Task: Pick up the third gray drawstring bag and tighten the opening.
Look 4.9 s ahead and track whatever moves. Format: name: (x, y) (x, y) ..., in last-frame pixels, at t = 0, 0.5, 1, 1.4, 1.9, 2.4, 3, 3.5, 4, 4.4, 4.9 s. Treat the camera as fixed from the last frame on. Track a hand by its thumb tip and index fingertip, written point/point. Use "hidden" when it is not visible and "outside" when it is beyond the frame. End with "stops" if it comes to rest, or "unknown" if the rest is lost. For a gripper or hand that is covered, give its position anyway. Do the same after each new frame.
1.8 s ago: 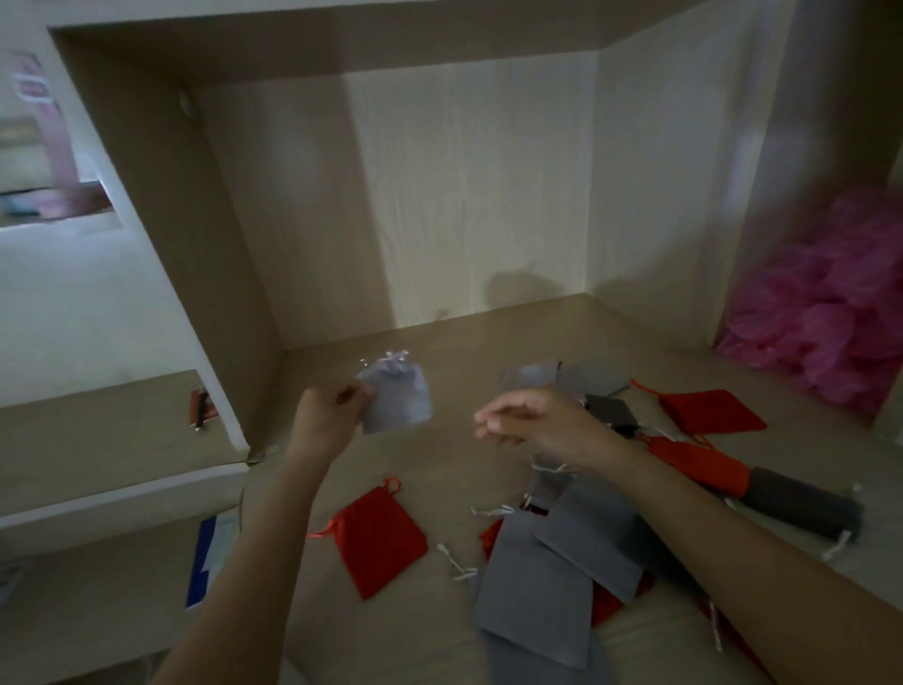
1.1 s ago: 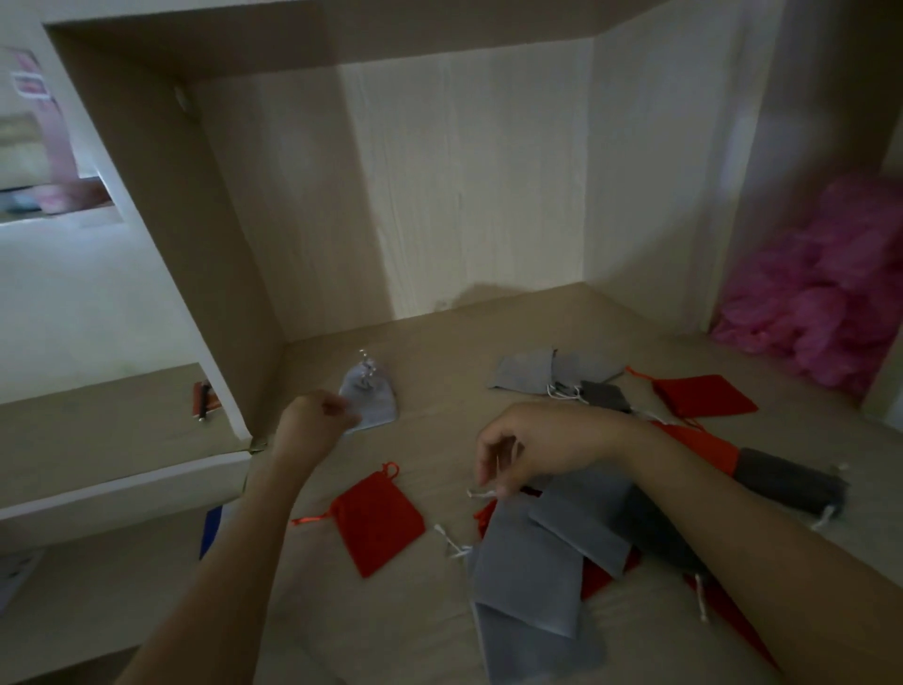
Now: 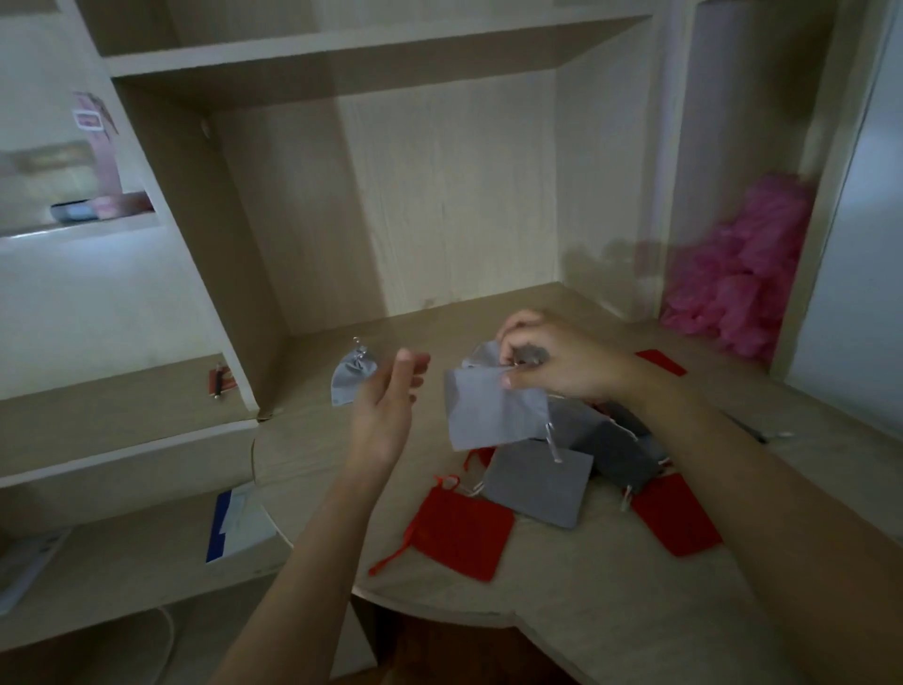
gray drawstring bag: (494, 407) (490, 411) (486, 415) (454, 405) (432, 430) (462, 472) (448, 443) (482, 463) (477, 410) (489, 422) (494, 454)
left hand: (406, 349)/(434, 356) (465, 398)/(475, 397) (433, 374)/(455, 377) (385, 382)/(385, 384) (346, 398)/(348, 406) (466, 408)/(495, 424) (429, 361)/(459, 376) (440, 378)/(436, 370) (447, 364)/(454, 365) (447, 415)/(455, 426) (484, 456)/(472, 448)
right hand: (495, 383)/(504, 378) (466, 376)/(469, 329) (473, 352)/(466, 366) (490, 335)/(468, 349) (482, 349)/(476, 353) (449, 386)/(448, 381) (447, 402)/(440, 405) (450, 385)/(450, 374) (497, 343)/(473, 339) (544, 342)/(518, 349) (531, 386)/(539, 399)

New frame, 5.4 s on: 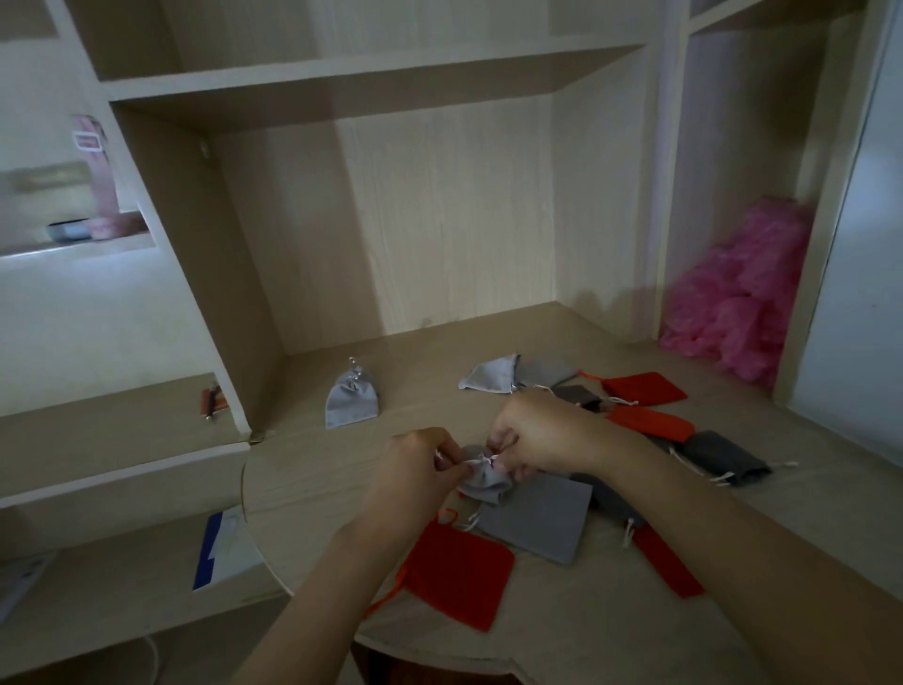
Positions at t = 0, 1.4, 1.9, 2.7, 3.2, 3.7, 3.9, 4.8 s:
gray drawstring bag: (485, 476) (458, 475) (456, 460) (476, 438) (482, 461) (470, 441) (461, 442) (444, 474)
left hand: (471, 465)/(464, 463) (446, 406)/(457, 421) (437, 420)/(452, 411) (445, 388)/(461, 397) (455, 396)/(469, 416) (439, 387)/(456, 396) (439, 383)/(463, 396) (444, 421)/(453, 410)
right hand: (493, 463)/(494, 456) (455, 409)/(447, 409) (440, 398)/(426, 399) (449, 388)/(458, 366) (455, 416)/(459, 405) (445, 407)/(442, 382) (448, 406)/(449, 410) (446, 417)/(444, 425)

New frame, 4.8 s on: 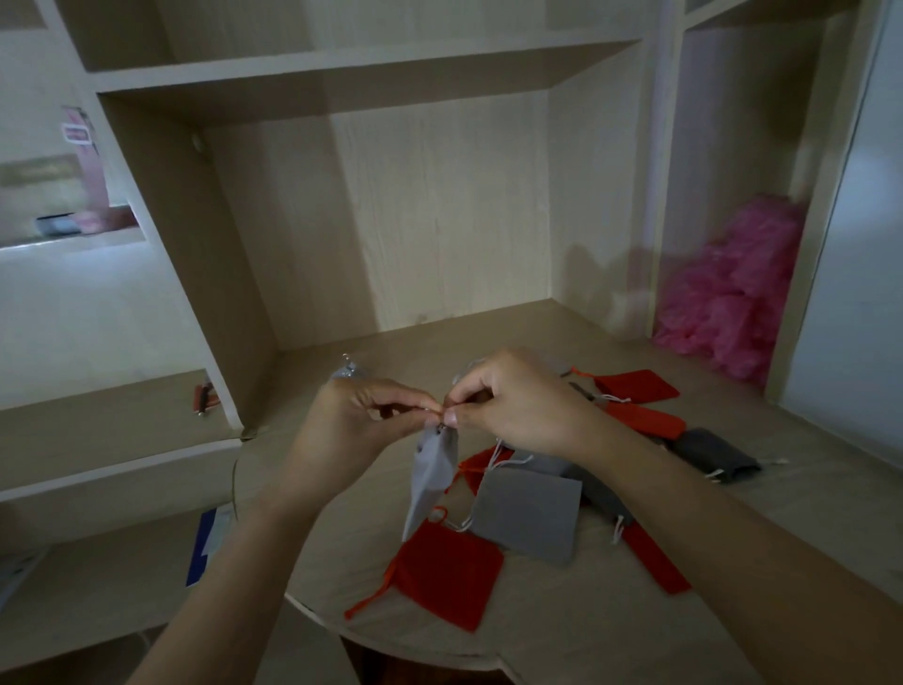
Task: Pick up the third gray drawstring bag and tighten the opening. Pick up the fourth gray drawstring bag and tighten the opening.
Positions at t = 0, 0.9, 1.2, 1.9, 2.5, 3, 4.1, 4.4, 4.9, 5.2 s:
gray drawstring bag: (433, 470) (429, 440) (443, 426) (447, 422) (486, 423) (447, 442) (347, 408) (313, 393) stops
gray drawstring bag: (526, 513) (526, 513) (526, 513) (526, 513) (526, 513) (526, 513) (519, 500) (494, 457) (437, 445) (433, 434)
left hand: (434, 417)/(443, 406) (429, 384)/(431, 379) (430, 384)/(429, 371) (431, 408)/(429, 414) (468, 422)/(471, 434) (445, 436)/(434, 384) (342, 390)/(333, 390) (440, 433)/(462, 412) (398, 409)/(409, 405) (373, 419)/(386, 407)
right hand: (436, 413)/(434, 421) (443, 386)/(445, 386) (456, 379)/(456, 377) (463, 368)/(465, 356) (481, 366)/(480, 348) (470, 384)/(476, 381) (491, 458)/(489, 454) (465, 415)/(461, 403) (471, 380)/(461, 367) (492, 368)/(484, 366)

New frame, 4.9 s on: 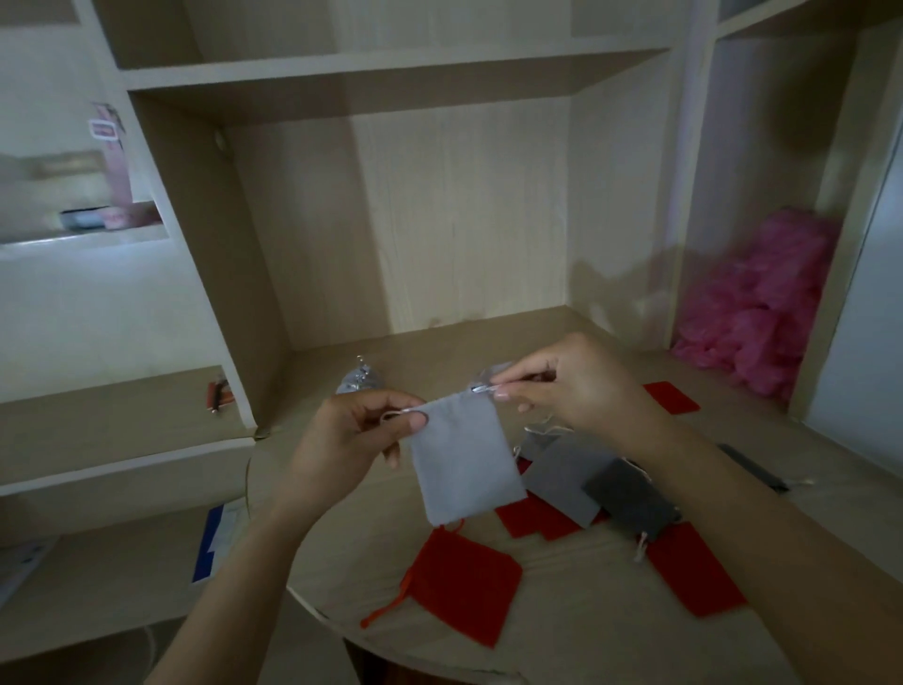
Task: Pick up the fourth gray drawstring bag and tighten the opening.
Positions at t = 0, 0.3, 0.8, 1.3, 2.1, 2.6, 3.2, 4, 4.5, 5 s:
gray drawstring bag: (464, 456) (458, 444) (503, 424) (461, 394) (507, 485) (502, 485) (491, 492) (486, 430) (488, 451) (502, 495)
left hand: (420, 417)/(431, 413) (393, 425)/(406, 413) (392, 449)/(402, 464) (361, 421)/(345, 445) (456, 415)/(467, 415) (442, 398)/(465, 410) (450, 429)/(451, 420) (451, 409)/(446, 424) (445, 464)/(445, 476) (467, 480)/(465, 496)
right hand: (495, 389)/(485, 376) (515, 378)/(507, 375) (575, 340)/(572, 350) (544, 339)/(537, 346) (458, 410)/(450, 402) (457, 415)/(445, 387) (476, 412)/(459, 423) (529, 384)/(511, 388) (548, 381)/(547, 403) (491, 406)/(544, 425)

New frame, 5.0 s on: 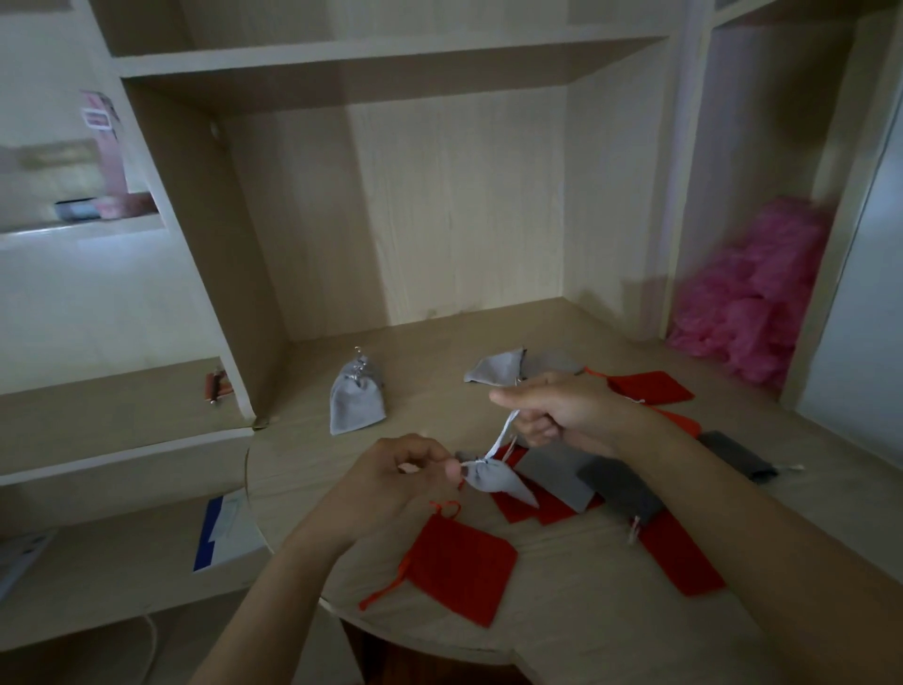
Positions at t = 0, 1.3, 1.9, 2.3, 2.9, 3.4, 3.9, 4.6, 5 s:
gray drawstring bag: (497, 479) (481, 441) (476, 440) (478, 425) (494, 442) (476, 427) (458, 454) (463, 462) (460, 435)
left hand: (463, 466)/(461, 481) (433, 377)/(450, 393) (440, 401)/(457, 395) (452, 398)/(455, 382) (455, 386)/(464, 402) (444, 380)/(458, 396) (437, 382)/(462, 395) (457, 404)/(457, 393) (440, 381)/(446, 371)
right hand: (487, 393)/(538, 411) (487, 383)/(468, 391) (453, 390)/(439, 390) (456, 384)/(443, 383) (459, 400)/(460, 388) (457, 399)/(457, 385) (443, 400)/(449, 411) (453, 402)/(448, 406) (457, 369)/(457, 389)

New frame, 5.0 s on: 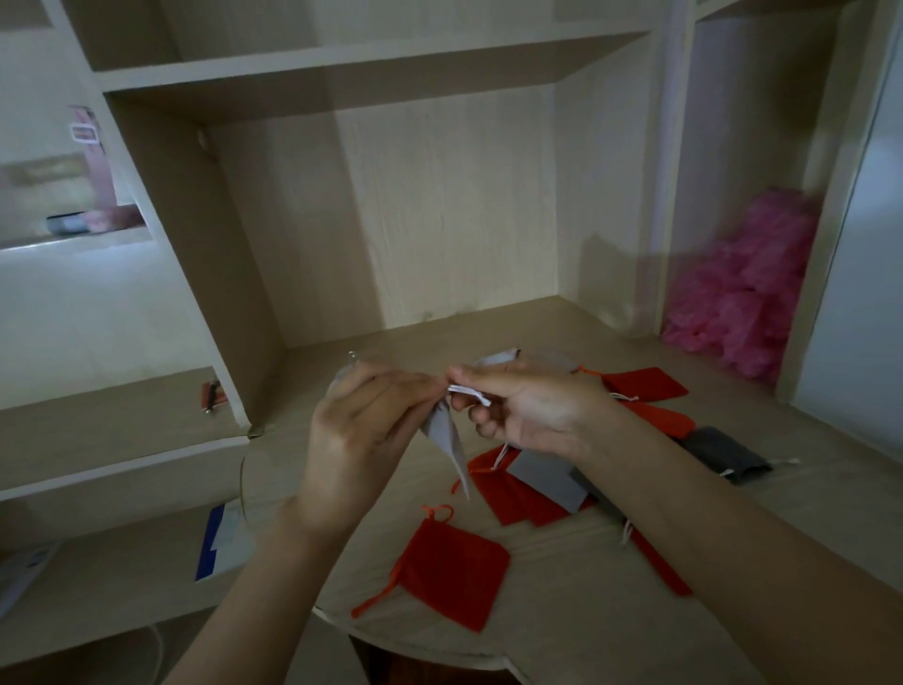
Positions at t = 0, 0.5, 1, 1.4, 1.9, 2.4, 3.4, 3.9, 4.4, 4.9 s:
gray drawstring bag: (446, 439) (440, 444) (449, 385) (480, 424) (468, 395) (468, 414) (441, 429) (358, 419) (359, 423) (351, 423)
left hand: (424, 386)/(430, 375) (430, 385)/(430, 379) (435, 403)/(425, 399) (452, 419)/(450, 416) (466, 422)/(457, 438) (457, 424)/(449, 427) (406, 421)/(412, 422) (334, 417)/(336, 422) (341, 424)/(338, 436) (326, 420)/(326, 428)
right hand: (441, 373)/(441, 393) (447, 391)/(439, 395) (466, 370)/(469, 351) (463, 384)/(440, 381) (469, 366)/(457, 365) (464, 371)/(460, 365) (483, 409)/(466, 402) (536, 436)/(528, 430) (546, 451)/(527, 441) (552, 442)/(531, 443)

